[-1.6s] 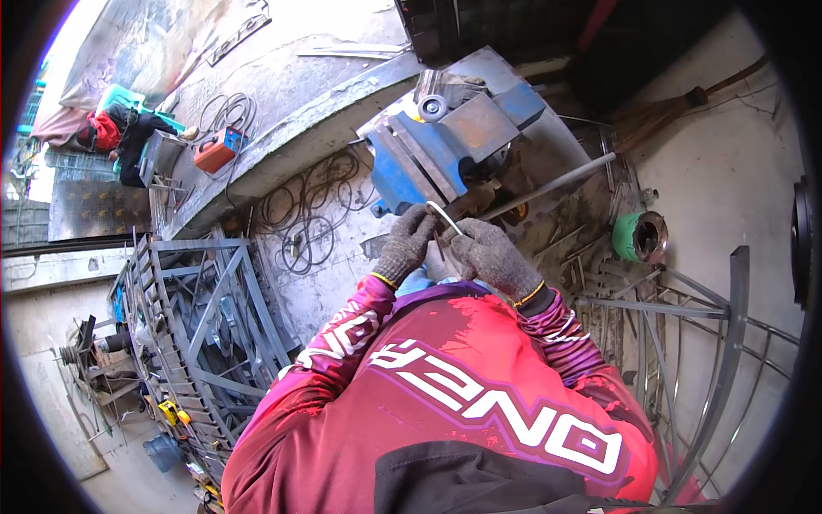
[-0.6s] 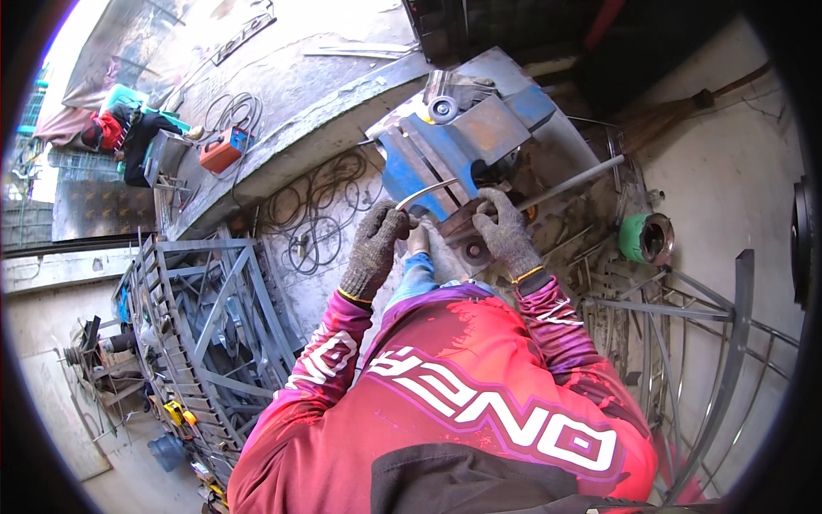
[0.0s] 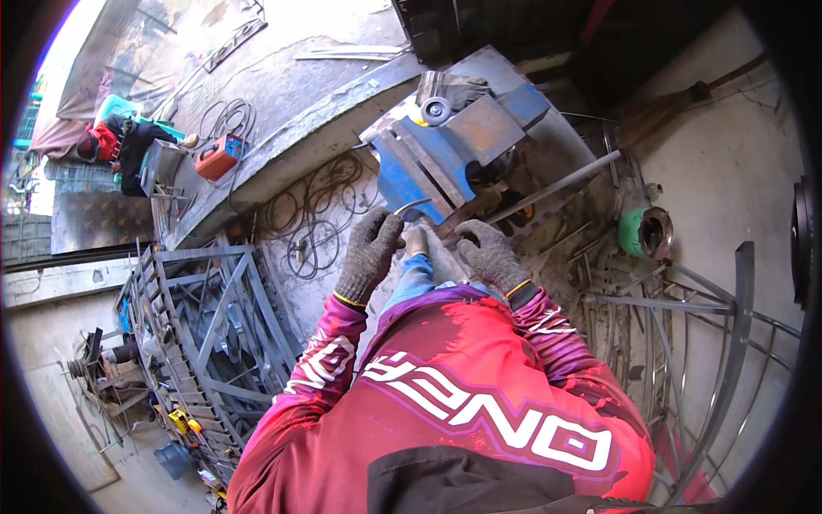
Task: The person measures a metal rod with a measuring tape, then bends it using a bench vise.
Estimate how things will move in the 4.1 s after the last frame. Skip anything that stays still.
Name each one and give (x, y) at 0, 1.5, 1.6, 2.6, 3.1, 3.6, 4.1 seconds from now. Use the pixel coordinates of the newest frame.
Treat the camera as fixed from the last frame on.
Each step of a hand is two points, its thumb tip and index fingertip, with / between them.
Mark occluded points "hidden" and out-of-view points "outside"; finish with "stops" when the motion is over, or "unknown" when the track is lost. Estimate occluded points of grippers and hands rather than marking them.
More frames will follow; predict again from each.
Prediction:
bent metal rod: (407, 207) (486, 255) (487, 253) (494, 252) (487, 242) (454, 180) (449, 185)
steel bench vise handle: hidden (385, 213) (414, 258) (394, 249) (359, 200) (360, 194) (419, 265)
left hand: (398, 216)/(399, 229) (362, 197)/(395, 211) (398, 218)/(420, 234) (389, 237)/(402, 237) (354, 184)/(373, 182) (339, 210)/(375, 199) (388, 253)/(424, 265)
right hand: (461, 244)/(458, 232) (512, 238)/(514, 235) (516, 237)/(518, 234) (522, 239)/(523, 235) (517, 225)/(523, 225) (479, 164)/(490, 169) (474, 169)/(478, 168)

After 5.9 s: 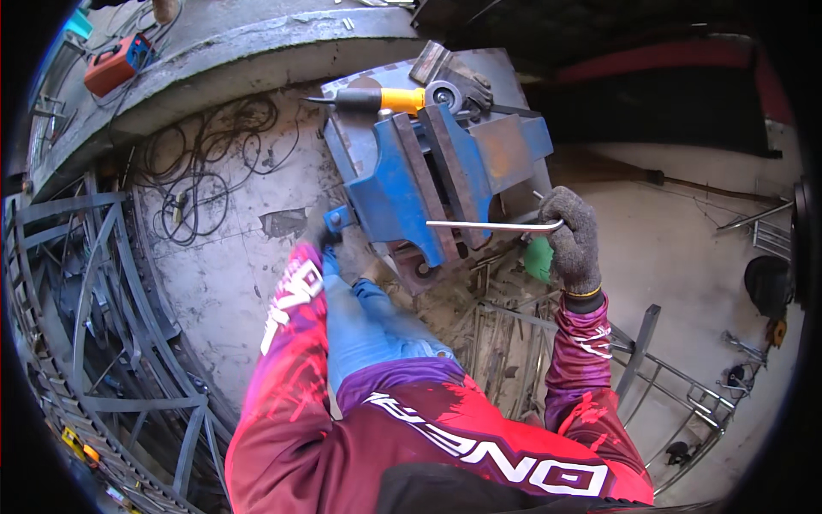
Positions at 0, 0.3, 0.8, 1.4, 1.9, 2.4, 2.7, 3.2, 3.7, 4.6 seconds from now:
bent metal rod: (509, 227) (540, 223) (521, 254) (557, 227) (512, 315) (462, 309) (451, 291) (481, 256) (487, 267) (498, 270)
steel bench vise handle: (329, 239) (385, 272) (331, 208) (339, 174) (352, 217) (348, 221) (346, 223) (342, 227) (333, 161) (362, 269)
left hand: (338, 227)/(357, 234) (361, 278)/(407, 315) (324, 181)/(346, 192) (298, 155)/(335, 166) (320, 195)/(317, 198) (447, 318)/(433, 317) (431, 295)/(429, 301) (334, 209)/(359, 215) (305, 150)/(332, 159) (339, 265)/(365, 294)
right hand: (571, 236)/(572, 230) (577, 231)/(578, 223) (556, 254)/(560, 248) (566, 258)/(572, 250) (509, 338)/(512, 327) (479, 328)/(470, 314) (476, 317)/(468, 314) (511, 280)/(503, 282) (509, 286)/(502, 286) (527, 295)/(518, 296)

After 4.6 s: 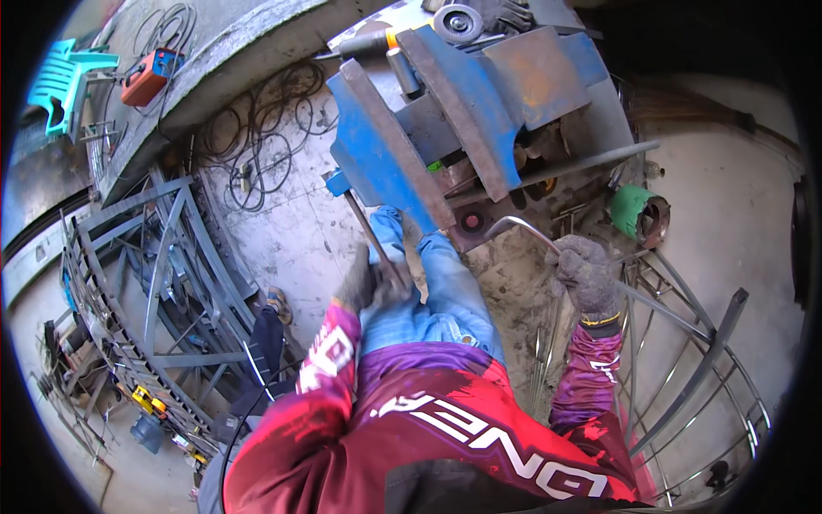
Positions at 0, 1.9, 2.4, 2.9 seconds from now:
bent metal rod: (516, 221) (543, 210) (530, 220) (470, 179)
steel bench vise handle: (371, 238) (359, 254) (366, 224) (237, 186)
left hand: (346, 238)/(384, 263) (308, 230)/(366, 225) (323, 211)/(352, 217) (411, 198)/(414, 155)
right hand: (559, 252)/(549, 253) (578, 242)/(580, 226) (568, 254)/(562, 245) (525, 205)/(513, 221)

